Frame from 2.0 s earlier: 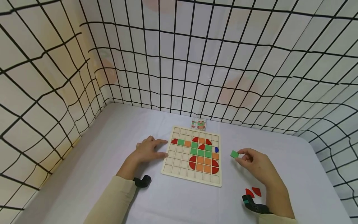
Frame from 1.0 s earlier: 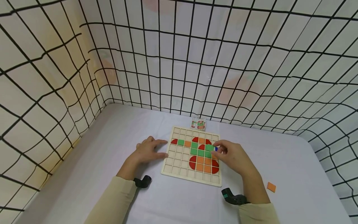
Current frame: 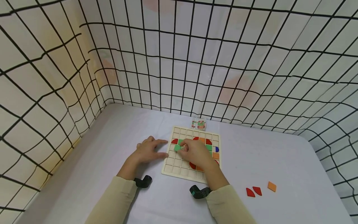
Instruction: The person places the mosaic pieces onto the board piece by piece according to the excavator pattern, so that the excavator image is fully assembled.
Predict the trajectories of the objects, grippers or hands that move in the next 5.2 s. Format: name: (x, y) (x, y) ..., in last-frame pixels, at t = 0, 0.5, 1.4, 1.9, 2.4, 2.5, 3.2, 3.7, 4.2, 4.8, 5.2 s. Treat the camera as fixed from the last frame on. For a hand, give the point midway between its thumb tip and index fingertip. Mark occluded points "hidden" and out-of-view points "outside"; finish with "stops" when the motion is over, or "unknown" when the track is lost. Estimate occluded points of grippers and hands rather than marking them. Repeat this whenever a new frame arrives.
orange square tile: (272, 187) (272, 187) (272, 187) (272, 187) (272, 187) (272, 187) (275, 188) (277, 189) (276, 190) (266, 183) (244, 173)
right hand: (181, 149) (179, 148) (177, 147) (188, 148) (213, 150) (217, 151) (256, 171) (273, 184) (279, 191) (268, 185) (249, 176)

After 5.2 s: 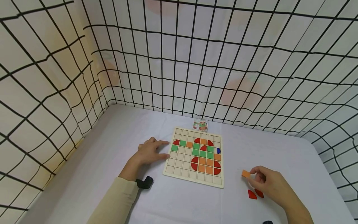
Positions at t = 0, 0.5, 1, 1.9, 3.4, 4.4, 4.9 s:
orange square tile: (246, 174) (218, 161) (199, 158) (173, 154) stops
red quarter-circle tile: (252, 195) (252, 195) (252, 195) (252, 195) hidden (252, 194) (247, 188)
right hand: (250, 178) (223, 164) (204, 161) (178, 156) (218, 170) (254, 195) (250, 192)

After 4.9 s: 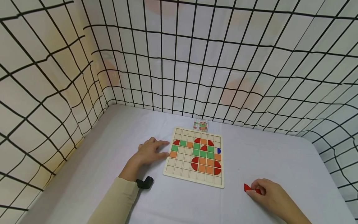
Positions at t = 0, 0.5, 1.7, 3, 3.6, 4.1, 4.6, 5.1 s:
red quarter-circle tile: (247, 188) (242, 186) (238, 186) (188, 166) (173, 162) stops
right hand: (251, 192) (246, 192) (240, 189) (190, 169) (175, 163) (174, 162) (181, 162) (209, 168)

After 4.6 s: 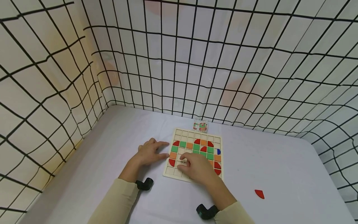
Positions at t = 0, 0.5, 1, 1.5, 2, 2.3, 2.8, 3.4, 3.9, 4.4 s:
red quarter-circle tile: (260, 194) (260, 194) (259, 193) (259, 193) (260, 189) (253, 184) (246, 180) (232, 174) (205, 172) hidden
right hand: (181, 163) (209, 169) (239, 180) (262, 196) (262, 191) (256, 186) (245, 183) (231, 177) (205, 174) unknown

